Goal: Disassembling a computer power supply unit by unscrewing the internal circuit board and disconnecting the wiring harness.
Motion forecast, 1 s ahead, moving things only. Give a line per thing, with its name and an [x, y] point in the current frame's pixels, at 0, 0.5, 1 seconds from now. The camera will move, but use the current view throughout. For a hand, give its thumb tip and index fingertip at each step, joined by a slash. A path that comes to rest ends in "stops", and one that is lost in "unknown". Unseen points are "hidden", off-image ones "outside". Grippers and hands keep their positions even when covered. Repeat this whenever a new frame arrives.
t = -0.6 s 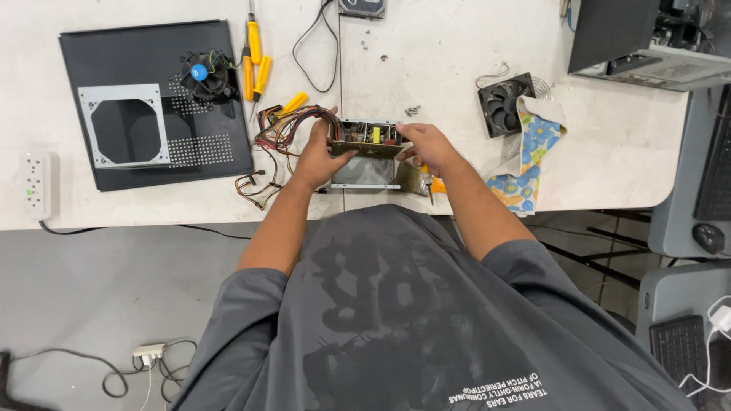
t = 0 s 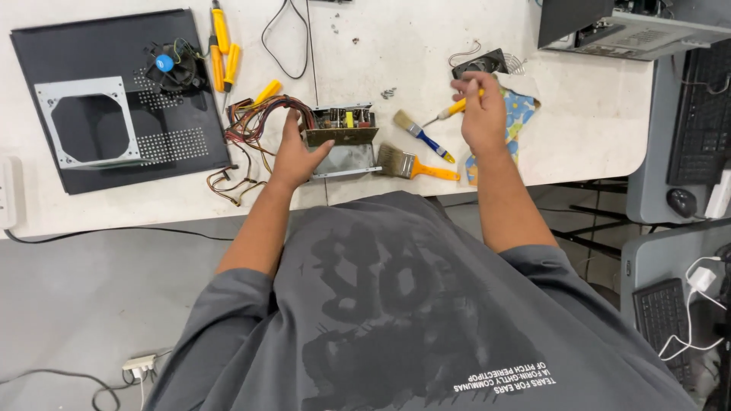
left hand: [331, 140]/[292, 108] [321, 163]/[303, 140] [336, 179]/[329, 166]
right hand: [473, 81]/[462, 78] [457, 128]/[447, 122] [440, 178]/[445, 161]

